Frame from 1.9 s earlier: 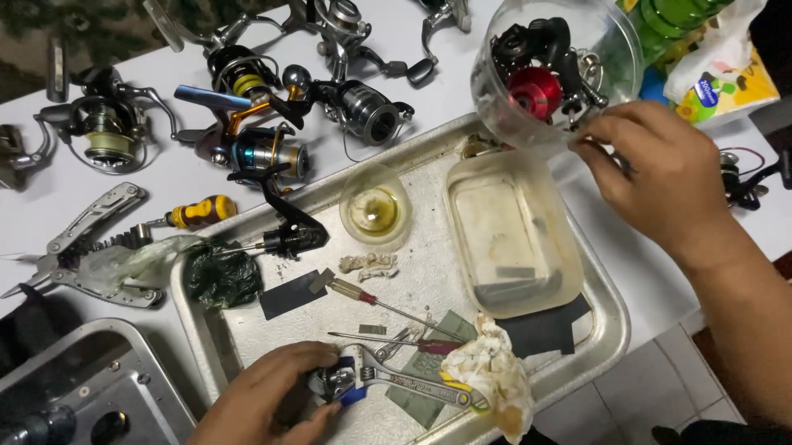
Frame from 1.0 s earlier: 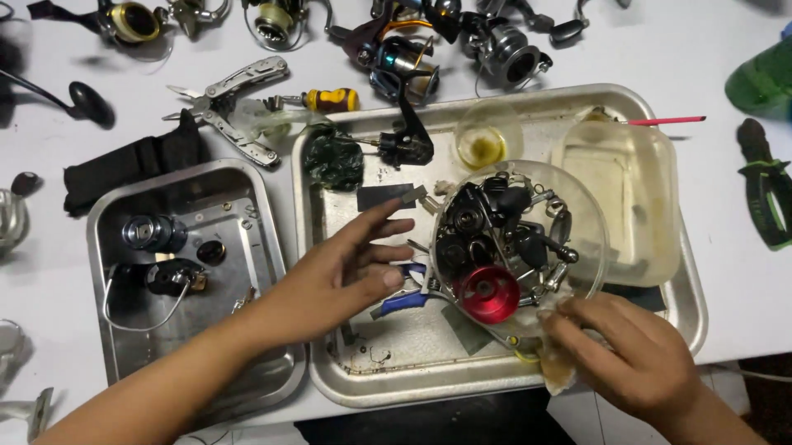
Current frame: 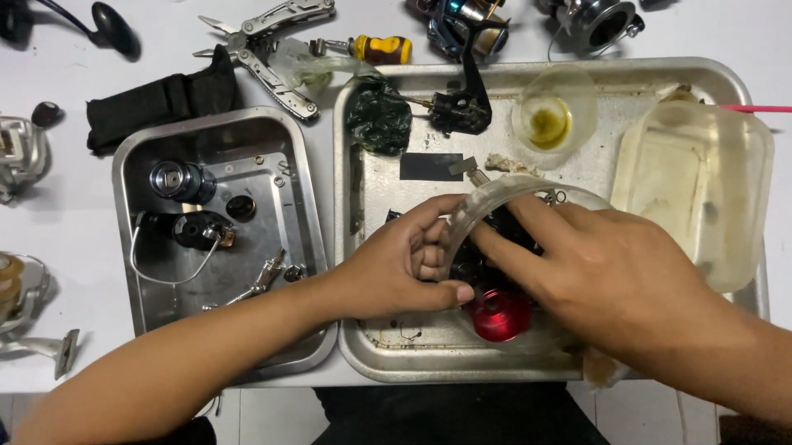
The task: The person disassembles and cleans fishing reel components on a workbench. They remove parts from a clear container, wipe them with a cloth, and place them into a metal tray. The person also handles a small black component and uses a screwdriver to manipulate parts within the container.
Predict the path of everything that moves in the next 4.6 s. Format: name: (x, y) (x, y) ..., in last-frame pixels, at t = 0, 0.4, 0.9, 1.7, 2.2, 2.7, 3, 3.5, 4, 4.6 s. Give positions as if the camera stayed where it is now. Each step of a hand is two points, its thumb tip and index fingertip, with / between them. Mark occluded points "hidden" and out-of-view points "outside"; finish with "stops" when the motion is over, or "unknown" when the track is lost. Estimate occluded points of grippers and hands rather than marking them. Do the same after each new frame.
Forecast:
clear round plastic container of reel parts: (530, 262) (536, 265) (537, 260) (530, 255) (521, 243) (521, 241) (516, 238) (515, 220) (509, 209) (512, 203)
red metal reel spool: (500, 313) (499, 316) (500, 311) (499, 308) (498, 295) (495, 295) (495, 291) (492, 276) (495, 261) (494, 256)
left hand: (469, 292)/(481, 204) (469, 294)/(483, 204) (467, 290)/(475, 197) (466, 291)/(475, 193) (459, 277)/(462, 180) (459, 277)/(463, 182) (458, 271)/(458, 179) (455, 257)/(456, 176) (452, 246)/(440, 165) (448, 242)/(432, 157)
right hand: (544, 263)/(485, 221) (566, 278)/(532, 239) (572, 281)/(545, 238) (539, 253)/(526, 249) (522, 207)/(509, 209) (506, 203)/(518, 224) (480, 198)/(503, 226) (435, 180)/(476, 207) (484, 185)/(474, 174) (621, 170)/(648, 171)

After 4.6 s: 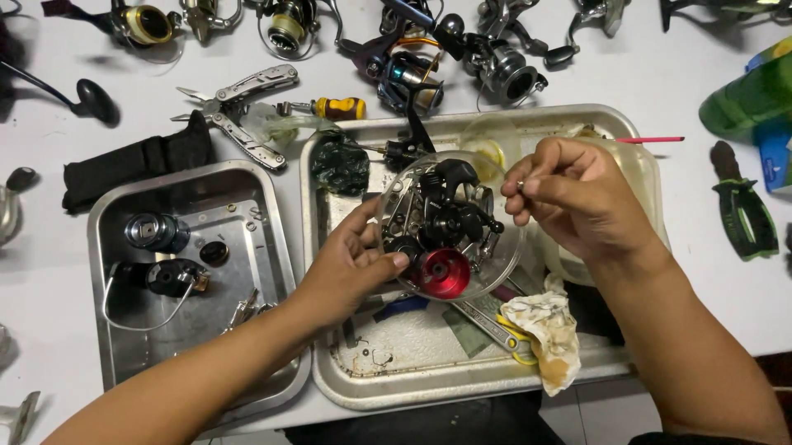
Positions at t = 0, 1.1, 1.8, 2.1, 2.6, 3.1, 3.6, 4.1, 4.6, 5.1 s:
red metal reel spool: (443, 273) (443, 274) (443, 276) (441, 276) (438, 278) (445, 254) (460, 220) (456, 210) hidden hidden
right hand: (524, 190)/(542, 189) (518, 197)/(518, 142) (491, 237)/(466, 210) (506, 222)/(487, 209) (450, 267)/(455, 253) (453, 234)/(460, 227) (467, 187)/(479, 194) (418, 244)/(426, 256) (436, 212)/(438, 229) (431, 218)/(420, 214)

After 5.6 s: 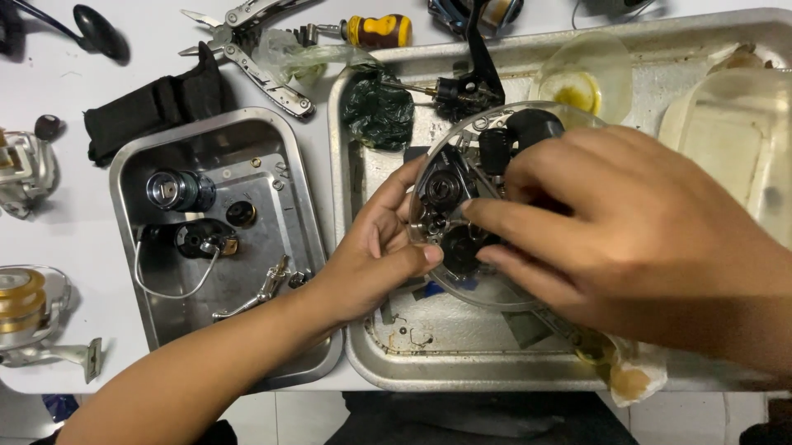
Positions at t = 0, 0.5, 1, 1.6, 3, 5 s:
clear round plastic container of reel parts: (519, 205) (521, 205) (523, 206) (519, 214) (490, 171) hidden
translucent rectangular plastic tub: (739, 169) (739, 169) (739, 169) (739, 169) (739, 169) outside
red metal reel spool: hidden (527, 217) (527, 217) (531, 219) (498, 182) hidden
left hand: (439, 253)/(428, 158) (439, 255)/(430, 160) (436, 251)/(426, 159) (441, 253)/(429, 157) (411, 239)/(392, 126) unknown
right hand: (486, 251)/(481, 205) (619, 200)/(601, 170) (656, 207)/(628, 181) (563, 268)/(540, 242) outside outside

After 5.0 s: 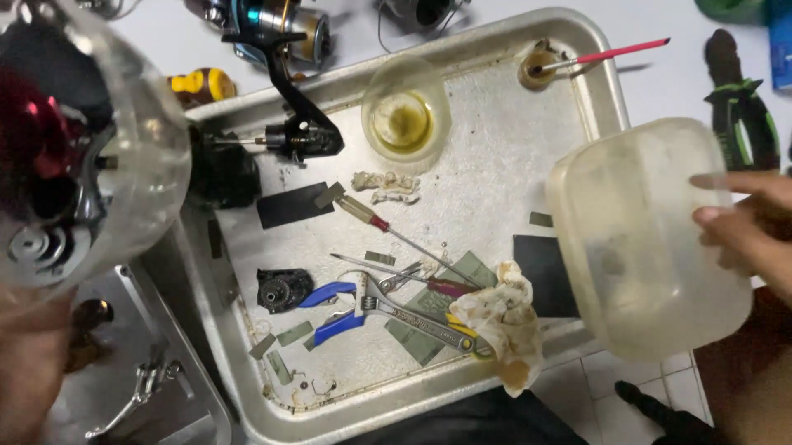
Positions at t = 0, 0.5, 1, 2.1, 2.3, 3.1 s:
clear round plastic container of reel parts: hidden hidden (51, 226) (66, 215) (111, 221) (209, 212)
translucent rectangular plastic tub: (648, 239) (607, 204) (559, 165) (563, 174) stops
red metal reel spool: hidden hidden (0, 188) (94, 209) (136, 214) (223, 204)
tiny metal bearing: hidden hidden hidden (486, 227) (511, 223) hidden

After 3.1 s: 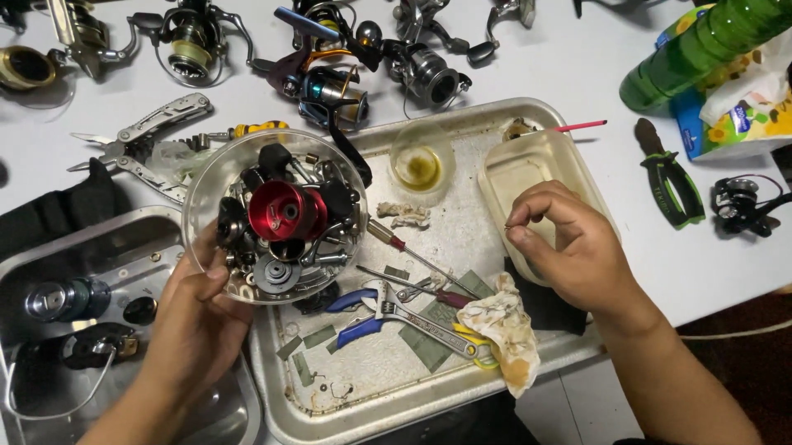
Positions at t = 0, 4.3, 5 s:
clear round plastic container of reel parts: (275, 216) (316, 243) (322, 247)
red metal reel spool: (286, 211) (325, 246) (324, 304)
left hand: (232, 277)/(228, 217) (259, 296)/(237, 222) (263, 303)/(245, 222)
right hand: (513, 229)/(515, 227) (466, 196)/(449, 102) (331, 329)/(326, 269)

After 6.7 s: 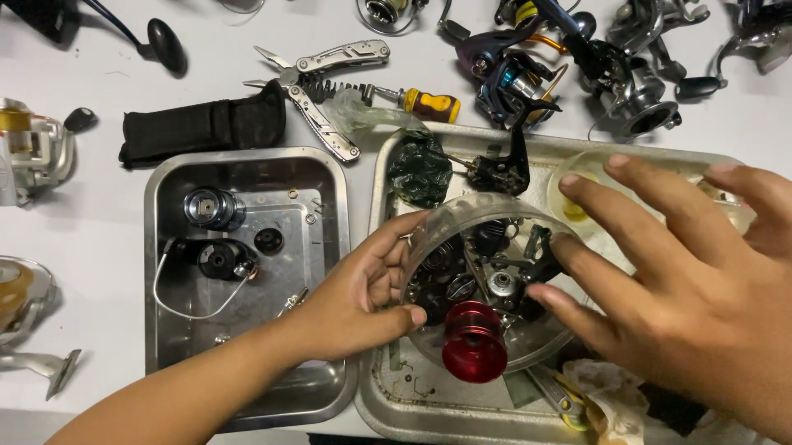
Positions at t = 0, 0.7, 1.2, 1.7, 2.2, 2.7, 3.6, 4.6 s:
right hand: (534, 271)/(574, 246) (491, 282)/(522, 257) (524, 303)/(547, 298) (528, 262)/(529, 243) (515, 265)/(513, 218) (528, 266)/(526, 225) (457, 286)/(464, 260) (449, 271)/(450, 244)

